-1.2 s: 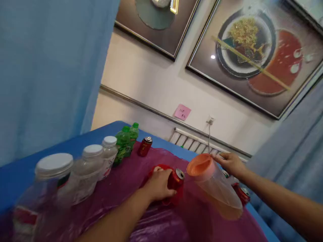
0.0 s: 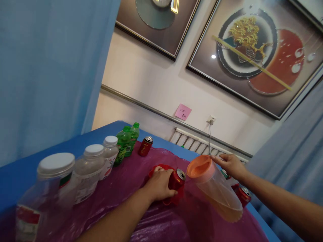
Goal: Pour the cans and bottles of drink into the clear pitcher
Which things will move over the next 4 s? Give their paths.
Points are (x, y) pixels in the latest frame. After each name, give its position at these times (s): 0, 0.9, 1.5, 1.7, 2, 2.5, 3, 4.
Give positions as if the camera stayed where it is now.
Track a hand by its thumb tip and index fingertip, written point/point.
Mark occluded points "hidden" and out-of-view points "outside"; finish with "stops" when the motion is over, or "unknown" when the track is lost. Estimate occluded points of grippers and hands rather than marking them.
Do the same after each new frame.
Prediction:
clear pitcher with orange lid: (214, 188) (209, 182) (211, 183) (214, 182) stops
red can with silver top: (177, 181) (173, 171) (173, 167) (174, 170) (177, 172) (182, 183) (187, 182) (258, 210)
left hand: (176, 195)/(174, 179) (175, 181)/(172, 166) (175, 175)/(170, 160) (175, 178)/(171, 162) (177, 182)/(175, 164) (179, 193)/(182, 173) (179, 203)/(186, 171) (183, 184)/(184, 169)
right hand: (210, 156)/(224, 165) (230, 170)/(231, 181) (243, 181)/(238, 184) (224, 204)/(232, 196) (179, 190)/(186, 173) (178, 194)/(185, 173) (183, 188)/(188, 175) (254, 204)/(259, 208)

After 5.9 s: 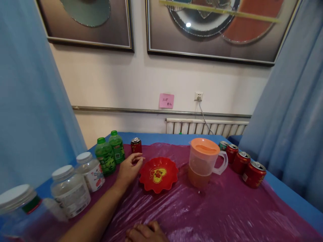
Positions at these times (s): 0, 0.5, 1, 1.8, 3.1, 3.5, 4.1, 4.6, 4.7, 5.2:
clear pitcher with orange lid: (202, 163) (202, 163) (202, 163) (202, 163) (202, 163) (202, 163) (200, 162) (198, 166) (197, 166) (188, 160)
red can with black band: (136, 147) (135, 147) (137, 145) (173, 165) (158, 162) (158, 163) (157, 163) (159, 164) (159, 165) (160, 167)
left hand: (143, 159)/(143, 155) (137, 146)/(132, 140) (141, 143)/(135, 138) (170, 172)/(170, 153) (160, 169)/(155, 154) (160, 169)/(156, 156) (159, 171)/(156, 158) (160, 174)/(158, 159) (160, 174)/(158, 159) (161, 178)/(159, 162)

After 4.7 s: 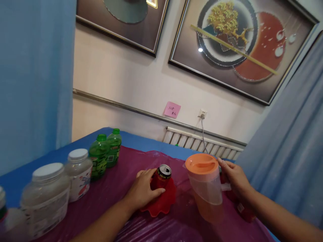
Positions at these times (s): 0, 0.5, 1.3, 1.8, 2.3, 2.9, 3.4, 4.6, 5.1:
clear pitcher with orange lid: (206, 188) (199, 180) (197, 180) (197, 180) (197, 180) (198, 181) (198, 182) stops
red can with black band: (162, 177) (163, 180) (163, 182) stops
left hand: (162, 190)/(161, 170) (162, 195)/(161, 174) (163, 198)/(161, 176) (163, 199)/(162, 178) stops
right hand: (218, 159)/(223, 173) (202, 151)/(215, 161) (196, 152)/(212, 159) stops

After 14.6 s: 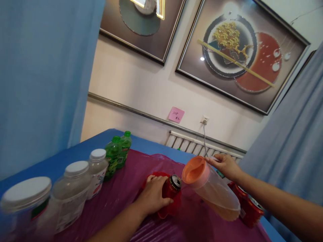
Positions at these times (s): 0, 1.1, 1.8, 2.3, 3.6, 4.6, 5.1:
clear pitcher with orange lid: (210, 188) (211, 189) (211, 190) (211, 191) (211, 191) (204, 189) (202, 183)
red can with black band: (172, 188) (173, 188) (173, 188) (173, 188) (173, 189) (171, 184) (169, 178)
left hand: (172, 205)/(171, 181) (172, 205)/(171, 182) (172, 205)/(171, 182) (172, 205)/(171, 183) (172, 205)/(171, 183) (172, 198)/(169, 176) (170, 187)/(167, 171)
right hand: (204, 158)/(220, 166) (205, 159)/(220, 166) (205, 159)/(220, 166) (205, 160)/(220, 166) (204, 160)/(220, 167) (210, 163)/(219, 174) (223, 168)/(224, 181)

